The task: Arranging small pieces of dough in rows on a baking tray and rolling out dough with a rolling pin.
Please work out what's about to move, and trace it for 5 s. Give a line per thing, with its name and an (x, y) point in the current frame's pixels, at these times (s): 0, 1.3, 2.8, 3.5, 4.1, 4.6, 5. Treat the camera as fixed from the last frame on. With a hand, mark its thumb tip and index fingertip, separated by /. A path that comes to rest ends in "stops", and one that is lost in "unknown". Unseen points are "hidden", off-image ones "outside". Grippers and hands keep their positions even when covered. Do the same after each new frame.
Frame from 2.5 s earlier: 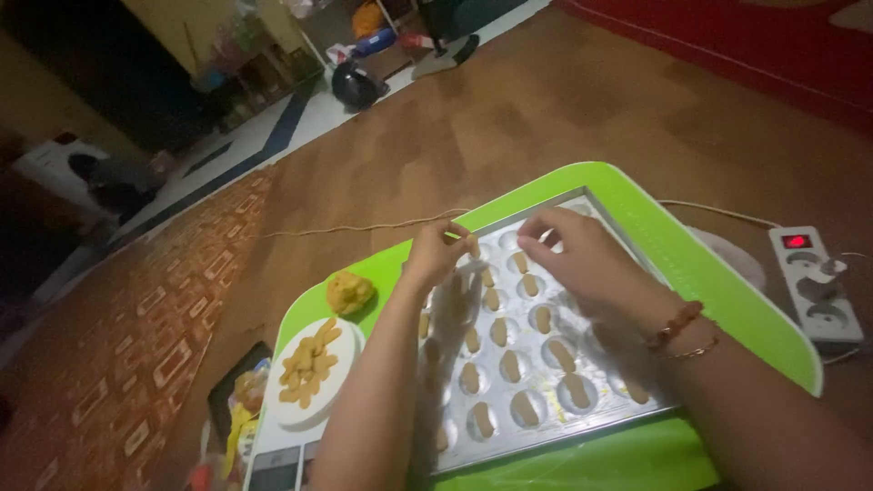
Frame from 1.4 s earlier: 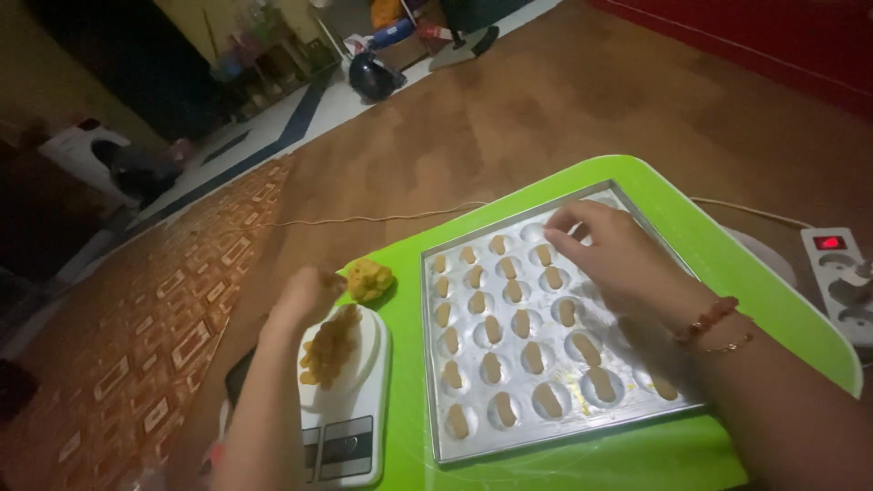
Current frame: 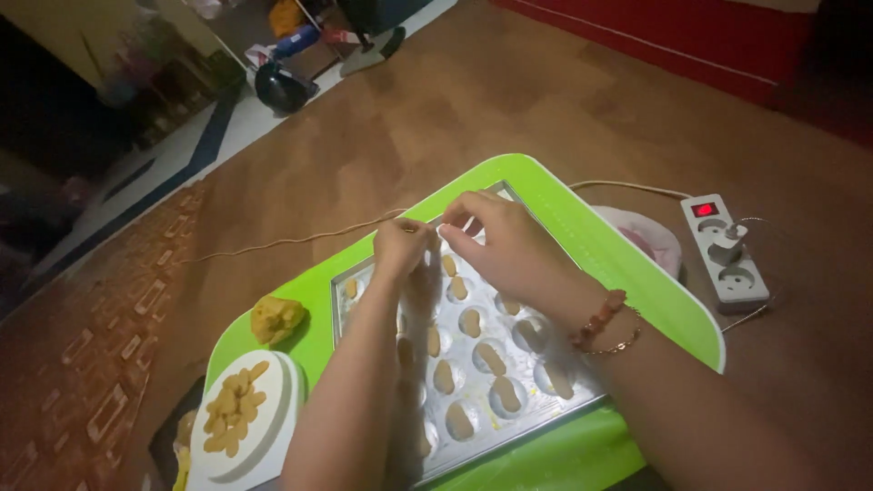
small oblong dough piece: hidden hidden (402, 249) (469, 246) (461, 245) stops
left hand: (430, 232)/(428, 232) (389, 302)/(396, 296) (433, 250)/(432, 242) (480, 238)/(475, 230) (244, 331)/(251, 318) (231, 362)/(240, 383) (230, 388)/(234, 381)
right hand: (448, 230)/(445, 227) (456, 232)/(455, 227) (483, 187)/(477, 183) (461, 197)/(462, 192) (466, 197)/(465, 189) (472, 199)/(473, 195) (472, 199)/(474, 192)

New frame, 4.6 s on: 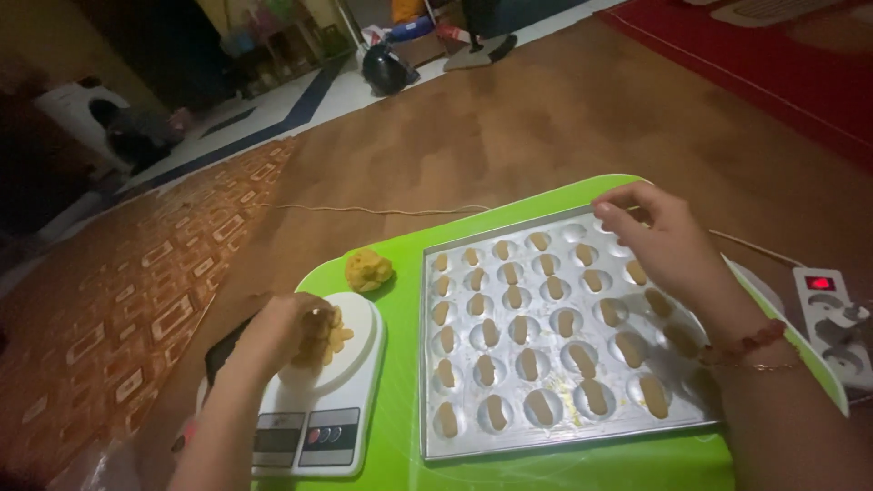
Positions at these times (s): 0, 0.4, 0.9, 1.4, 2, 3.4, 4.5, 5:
small oblong dough piece: hidden (316, 322) (327, 284) (585, 221) hidden (628, 244) stops
small oblong dough piece: hidden hidden hidden hidden hidden hidden (491, 261) (576, 233)
left hand: (320, 308)/(324, 329) (312, 331)/(315, 326) (323, 291)/(329, 281) (580, 234)/(587, 217) (604, 227)/(620, 212) (339, 314)/(334, 327) (486, 257)/(486, 251) (565, 231)/(561, 225)
right hand: (602, 214)/(597, 210) (604, 213)/(601, 208) (606, 214)/(602, 208) (611, 207)/(608, 194) (614, 207)/(605, 201) (632, 201)/(629, 193) (630, 199)/(625, 194) (609, 208)/(603, 201)

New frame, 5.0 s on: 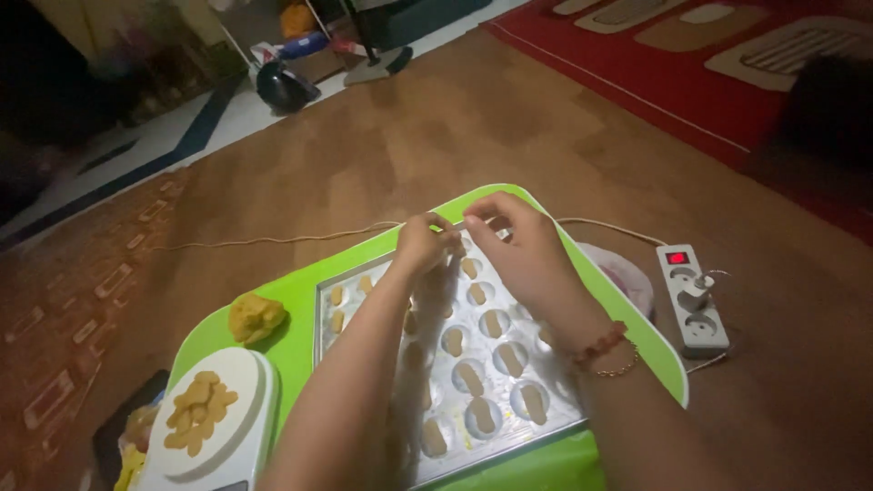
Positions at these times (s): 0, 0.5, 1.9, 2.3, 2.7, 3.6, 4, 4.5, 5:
small oblong dough piece: hidden hidden (205, 387) (235, 329) (482, 245) (478, 229) stops
left hand: (458, 239)/(454, 234) (438, 221)/(438, 224) (216, 396)/(220, 382) (250, 329)/(247, 312) (481, 235)/(480, 230) (319, 269)/(324, 255) outside/(140, 470) (224, 401)/(217, 374) (211, 371)/(204, 388)
right hand: (467, 222)/(464, 215) (467, 225)/(462, 219) (468, 237)/(465, 229) (482, 216)/(482, 208) (503, 205)/(502, 196) (484, 211)/(482, 200) (491, 213)/(494, 204) (464, 238)/(462, 229) (462, 241)/(460, 239)

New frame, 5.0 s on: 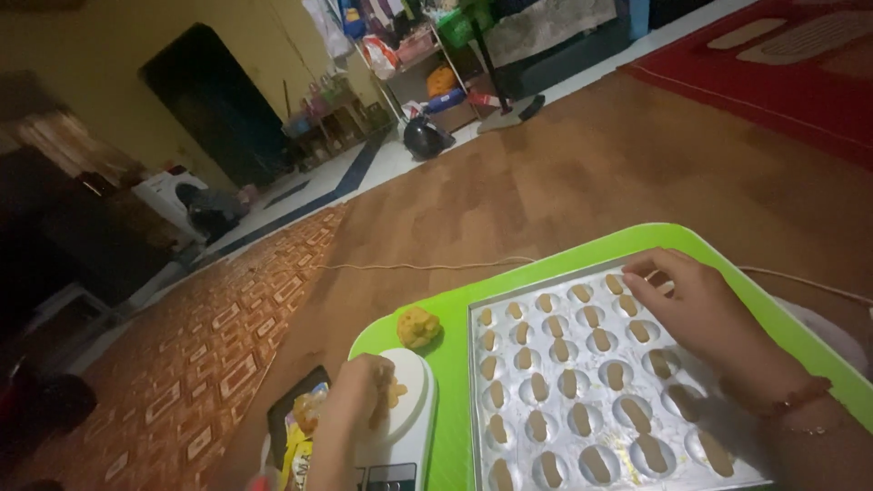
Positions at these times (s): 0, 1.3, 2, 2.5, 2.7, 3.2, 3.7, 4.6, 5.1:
small oblong dough piece: hidden (504, 389) (507, 400) (512, 404) (510, 411) (491, 405) (501, 423) (492, 419) (509, 420)
small oblong dough piece: hidden (513, 397) (524, 390) (526, 401) (526, 404) (533, 381) stops
left hand: (381, 375)/(378, 389) (494, 393)/(496, 384) (502, 424)/(497, 400) (510, 427)/(513, 407) (515, 431)/(514, 422) (493, 418)/(489, 404) (501, 435)/(495, 421) (488, 427)/(484, 421) (506, 425)/(498, 409)
right hand: (630, 283)/(624, 281) (539, 409)/(519, 393) (536, 400)/(523, 387) (531, 405)/(522, 406) (528, 411)/(530, 404) (536, 381)/(538, 382) (540, 403)/(536, 388) (533, 396)/(534, 388) (532, 396)/(533, 388)

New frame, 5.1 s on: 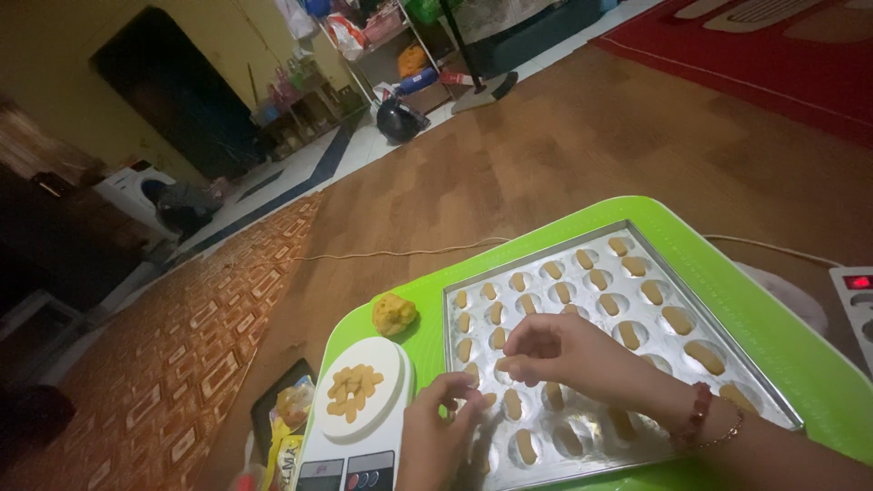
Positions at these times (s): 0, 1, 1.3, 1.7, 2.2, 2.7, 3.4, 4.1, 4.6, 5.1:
small oblong dough piece: (487, 400) (492, 401) (474, 380) (489, 393) (494, 408) stops
small oblong dough piece: (509, 364) (507, 362) (508, 361) (509, 359) (508, 360) (524, 393) (548, 442) stops
small oblong dough piece: hidden hidden hidden hidden hidden hidden hidden (338, 387) (333, 395) (403, 419)
left hand: (486, 404)/(478, 389) (484, 405)/(484, 394) (469, 386)/(466, 365) (483, 409)/(491, 391) (487, 406)/(492, 390) (461, 371)/(464, 366) (341, 392)/(342, 385) (344, 395)/(333, 380) (335, 404)/(334, 395) (468, 465)/(467, 444)
right hand: (508, 375)/(509, 367) (510, 373)/(509, 366) (510, 371)/(510, 365) (512, 368)/(511, 361) (512, 367)/(511, 364) (528, 411)/(518, 416) (538, 426)/(540, 430) (536, 413)/(531, 410) stops

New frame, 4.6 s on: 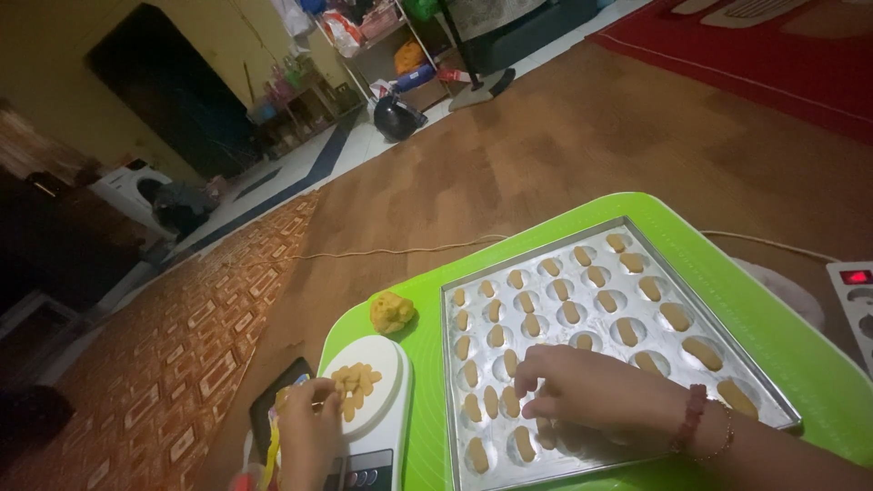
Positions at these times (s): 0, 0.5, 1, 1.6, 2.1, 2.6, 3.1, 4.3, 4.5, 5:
small oblong dough piece: (331, 391) (401, 415) (504, 449) stops
small oblong dough piece: hidden hidden hidden hidden hidden hidden (334, 390) (326, 381) (319, 372) (390, 375)
left hand: (334, 400)/(333, 391) (466, 460)/(465, 440) (506, 457)/(505, 449) (492, 441)/(490, 427) (330, 388)/(332, 369) (352, 381)/(352, 369) (344, 399)/(335, 408) (317, 380)/(315, 382) (315, 374)/(311, 373) (380, 383)/(383, 366)
right hand: (535, 411)/(532, 409) (535, 412)/(530, 406) (540, 414)/(530, 408) (546, 405)/(534, 418) (543, 403)/(532, 402) (543, 405)/(534, 411) (543, 405)/(536, 409) (540, 408)/(534, 408) (538, 408)/(533, 407) (531, 402)/(518, 391)

